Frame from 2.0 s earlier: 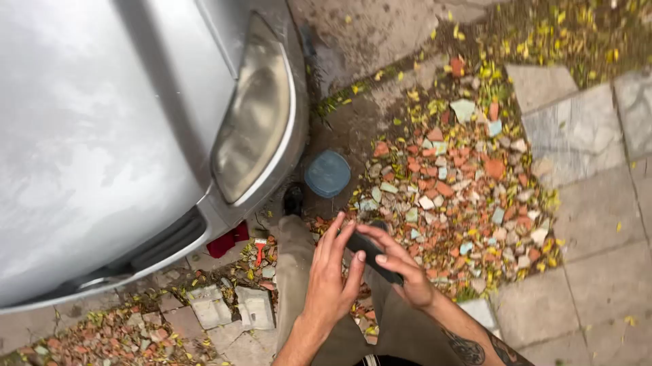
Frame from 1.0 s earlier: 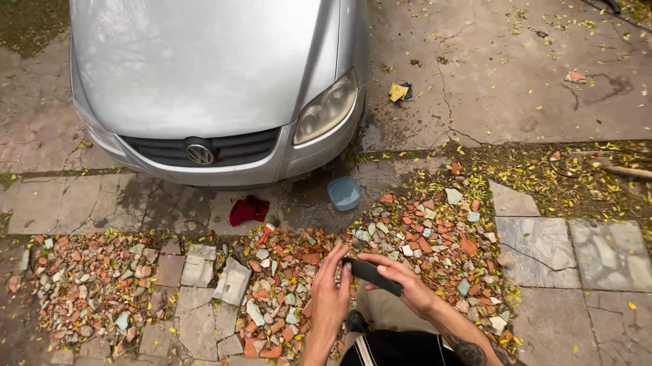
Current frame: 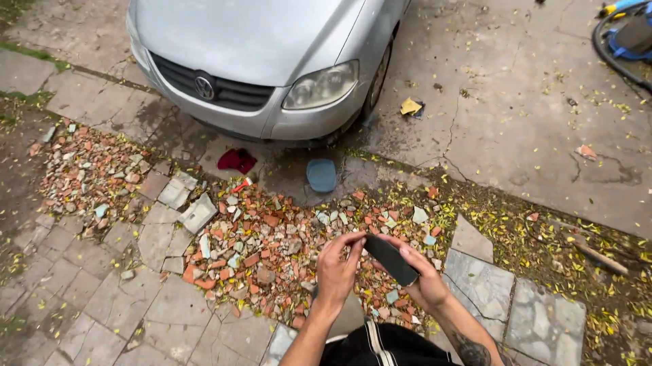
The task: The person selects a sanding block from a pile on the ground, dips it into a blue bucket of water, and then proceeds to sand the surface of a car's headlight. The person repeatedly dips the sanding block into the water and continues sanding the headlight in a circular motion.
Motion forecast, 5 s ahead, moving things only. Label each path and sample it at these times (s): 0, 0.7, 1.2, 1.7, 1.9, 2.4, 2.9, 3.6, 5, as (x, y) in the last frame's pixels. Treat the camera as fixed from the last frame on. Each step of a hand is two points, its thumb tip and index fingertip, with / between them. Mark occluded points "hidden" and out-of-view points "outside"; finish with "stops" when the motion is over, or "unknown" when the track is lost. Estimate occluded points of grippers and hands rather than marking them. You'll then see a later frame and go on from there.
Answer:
folded dark grey sandpaper pad with yellow backing: (390, 259) (469, 155) (499, 70) (500, 15) (490, 22) (449, 65) (437, 82) (436, 90) (437, 74)
yellow-backed grey sandpaper sheet: hidden (439, 168) (477, 84) (487, 26) (467, 40) (437, 77) (414, 89) (415, 106) (415, 106)
left hand: (363, 246)/(363, 237) (429, 138)/(430, 136) (506, 52)/(471, 72) (501, 5)/(489, 16) (471, 30)/(466, 42) (435, 73)/(436, 79) (415, 86)/(412, 86) (396, 116)/(394, 112) (414, 98)/(414, 99)
right hand: (401, 249)/(379, 236) (488, 152)/(473, 147) (512, 70)/(501, 65) (506, 19)/(505, 7) (499, 23)/(503, 15) (449, 61)/(447, 70) (437, 82)/(435, 84) (435, 90)/(434, 92) (438, 69)/(438, 76)

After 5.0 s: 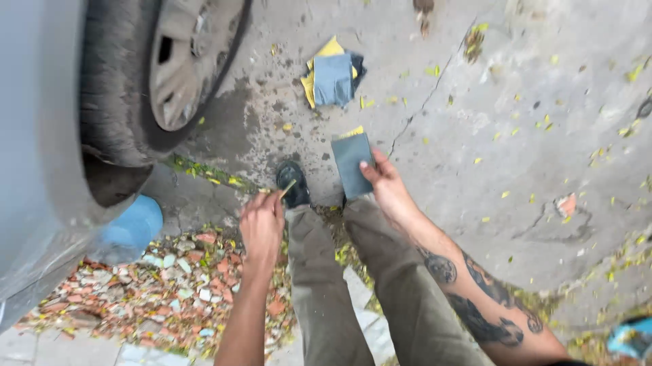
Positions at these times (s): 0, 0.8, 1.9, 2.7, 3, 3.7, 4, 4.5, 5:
folded dark grey sandpaper pad with yellow backing: (354, 164) (205, 290) outside outside outside outside outside outside outside
left hand: (276, 201)/(280, 197) (214, 339)/(212, 328) outside outside outside outside outside outside outside
right hand: (357, 161)/(362, 146) (236, 265)/(231, 249) outside outside outside outside outside outside outside

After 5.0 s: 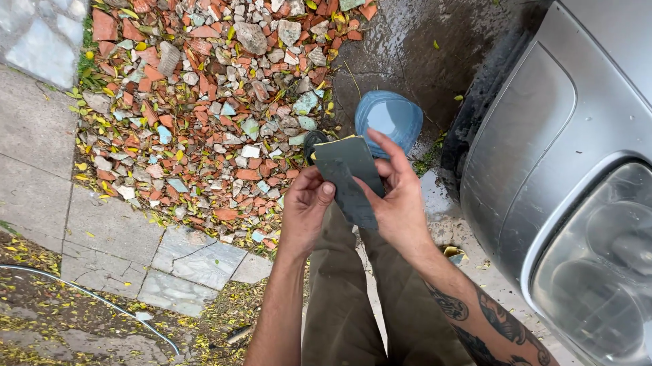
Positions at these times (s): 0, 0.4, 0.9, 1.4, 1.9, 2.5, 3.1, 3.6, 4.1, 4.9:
folded dark grey sandpaper pad with yellow backing: (348, 179) (337, 168) (366, 161) (371, 121) hidden hidden hidden hidden hidden hidden
blue plastic bucket: (389, 122) (389, 122) (389, 122) (385, 129) (388, 127) (377, 83) outside outside outside outside
left hand: (330, 185)/(331, 167) (324, 175)/(320, 168) (356, 159)/(351, 154) (386, 127)/(383, 127) (377, 132)/(377, 135) (383, 84)/(375, 91) outside outside outside outside
right hand: (351, 182)/(367, 130) (359, 182)/(354, 161) (376, 176)/(375, 166) (399, 153)/(415, 153) (381, 149)/(387, 152) (387, 118)/(400, 111) outside outside outside outside

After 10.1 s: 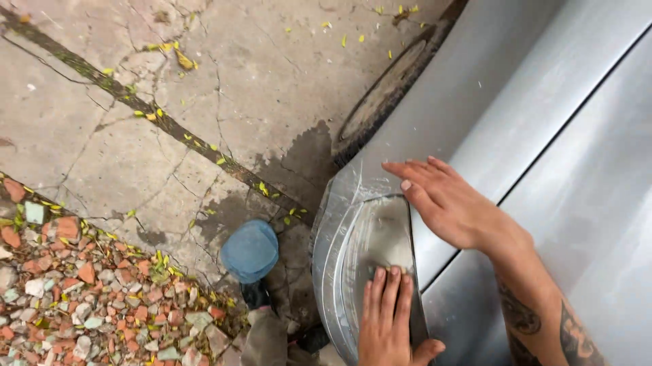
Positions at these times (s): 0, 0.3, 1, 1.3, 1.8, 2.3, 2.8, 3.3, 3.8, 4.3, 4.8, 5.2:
folded dark grey sandpaper pad with yellow backing: (392, 288) (389, 273) (381, 240) (309, 269) (237, 299) (243, 282) (249, 266) (358, 291) (354, 273) (349, 255) (349, 240) (342, 247)
left hand: (445, 342)/(409, 278) (447, 317)/(410, 256) (434, 274)/(394, 229) (398, 241)/(386, 212) (222, 300)/(231, 285) (252, 243)/(253, 248) (237, 263)/(250, 252) (380, 318)/(368, 280) (399, 245)/(378, 210) (371, 290)/(362, 244) (360, 282)/(364, 232) (353, 291)/(358, 240)
right hand: (411, 183)/(388, 166) (403, 191)/(383, 176) (390, 206)/(369, 203) (383, 206)/(375, 197) (238, 278)/(229, 270) (255, 247)/(256, 248) (252, 279)/(253, 259) (399, 242)/(378, 215) (368, 215)/(365, 202) (369, 207)/(362, 193) (372, 216)/(363, 199) (373, 222)/(365, 205)

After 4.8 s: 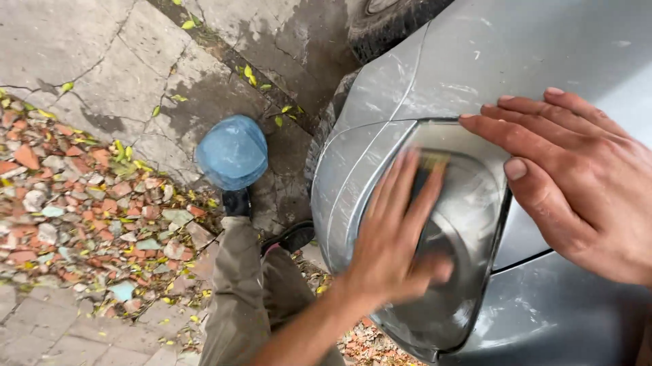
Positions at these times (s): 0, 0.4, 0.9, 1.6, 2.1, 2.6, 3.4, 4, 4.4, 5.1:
folded dark grey sandpaper pad with yellow backing: (423, 185) (402, 191) (379, 249) (403, 260) (454, 170) (453, 224) (441, 263) (462, 154) (458, 165) (486, 153)
left hand: (443, 263)/(441, 172) (419, 265)/(427, 182) (403, 303)/(399, 236) (441, 311)/(429, 252) (530, 232)/(495, 149) (527, 300)/(494, 216) (501, 326)/(482, 263) (558, 236)/(509, 139) (550, 251)/(506, 155) (562, 214)/(510, 131)
right hand: (505, 162)/(473, 120) (492, 170)/(461, 129) (509, 178)/(470, 132) (526, 166)/(485, 131) (532, 159)/(492, 121) (514, 156)/(484, 122) (530, 161)/(487, 115) (510, 174)/(488, 124) (514, 167)/(482, 120) (586, 141)/(534, 128)

